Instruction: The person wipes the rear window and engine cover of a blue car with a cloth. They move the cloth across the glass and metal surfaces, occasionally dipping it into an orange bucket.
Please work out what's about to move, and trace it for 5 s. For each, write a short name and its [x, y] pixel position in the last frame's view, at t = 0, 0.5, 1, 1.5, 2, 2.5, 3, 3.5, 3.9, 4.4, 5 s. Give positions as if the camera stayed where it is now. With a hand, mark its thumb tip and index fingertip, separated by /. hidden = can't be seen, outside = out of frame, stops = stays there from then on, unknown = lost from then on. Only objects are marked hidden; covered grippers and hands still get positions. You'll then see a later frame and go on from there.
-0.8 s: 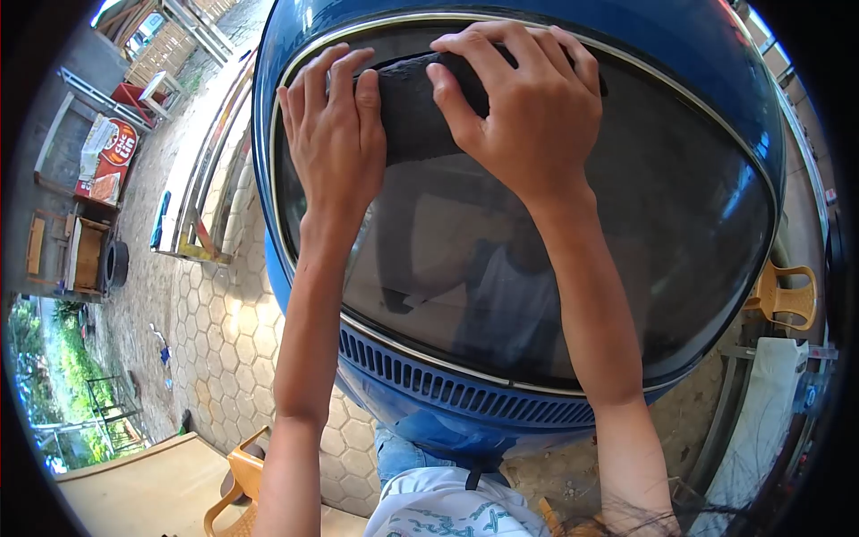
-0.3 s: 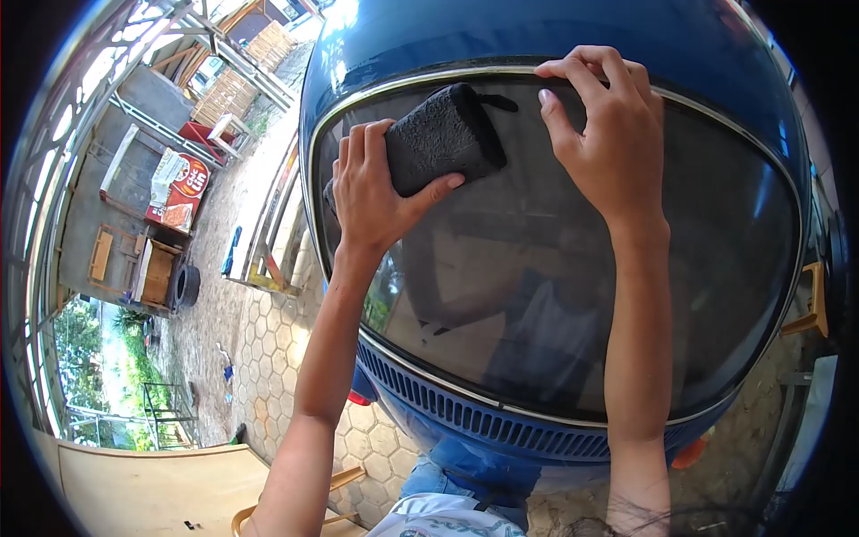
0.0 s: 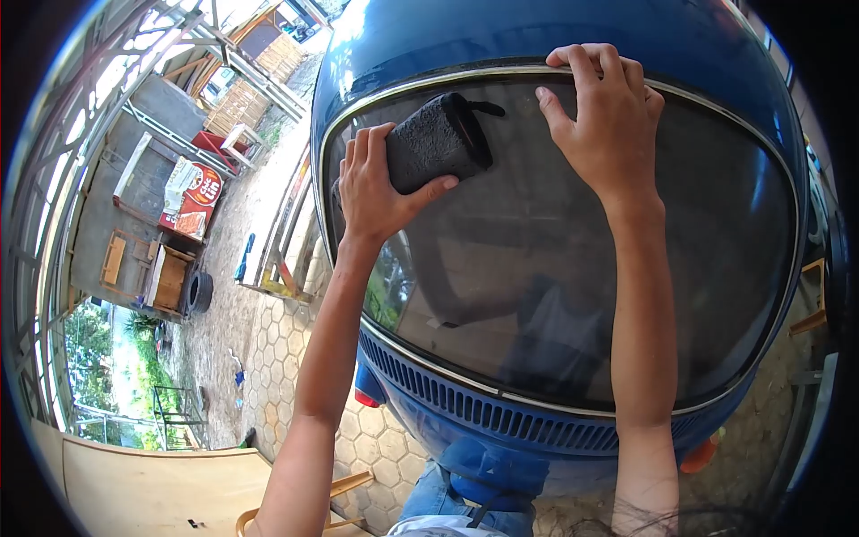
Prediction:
dark gray cloth-covered sponge: [421, 150] [440, 345] [459, 441] [461, 463] [475, 490] [482, 499] [532, 481] [553, 487] [538, 496] [481, 476] [461, 479]
left hand: [455, 183]/[390, 130] [469, 374]/[439, 312] [484, 456]/[473, 433] [481, 467]/[473, 452] [465, 477]/[461, 471] [476, 495]/[469, 482] [530, 478]/[519, 466] [551, 486]/[543, 471] [532, 494]/[524, 480] [468, 470]/[459, 453] [470, 498]/[465, 467]
right hand: [550, 88]/[559, 60] [555, 114]/[571, 81] [490, 463]/[494, 446] [469, 474]/[470, 463] [481, 489]/[492, 486] [492, 500]/[499, 497] [556, 481]/[564, 474] [575, 486]/[582, 478] [554, 499]/[560, 488] [493, 480]/[500, 474] [472, 486]/[474, 482]

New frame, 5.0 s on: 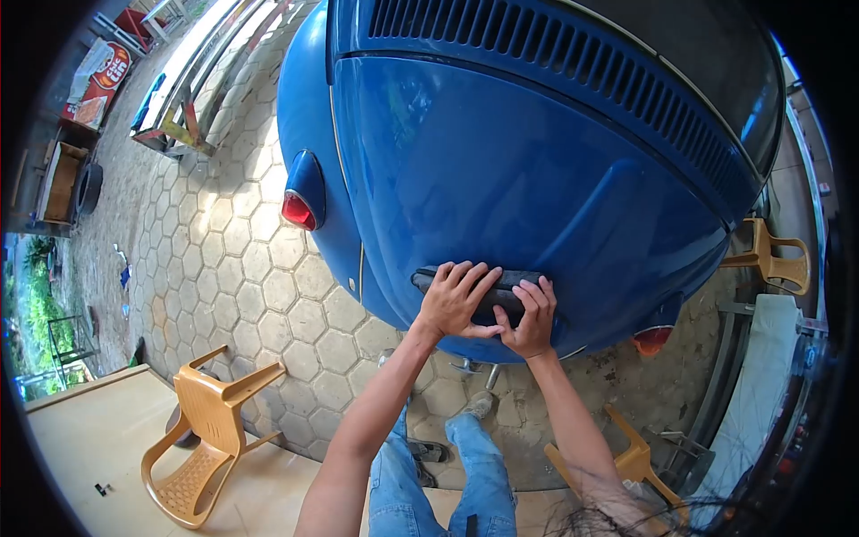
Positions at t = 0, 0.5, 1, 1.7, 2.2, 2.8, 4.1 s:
dark gray cloth-covered sponge: [486, 293] [438, 279] [419, 270] [382, 253] [383, 189] [411, 314] [434, 305]
left hand: [503, 326]/[494, 267] [453, 294]/[414, 263] [435, 271]/[393, 260] [389, 246]/[362, 249] [396, 185]/[359, 188] [411, 298]/[390, 303] [440, 304]/[419, 307]
right hand: [500, 306]/[515, 290] [474, 339]/[460, 306] [476, 336]/[463, 306] [478, 336]/[462, 306] [478, 336]/[464, 307] [476, 336]/[462, 306] [477, 328]/[464, 305]

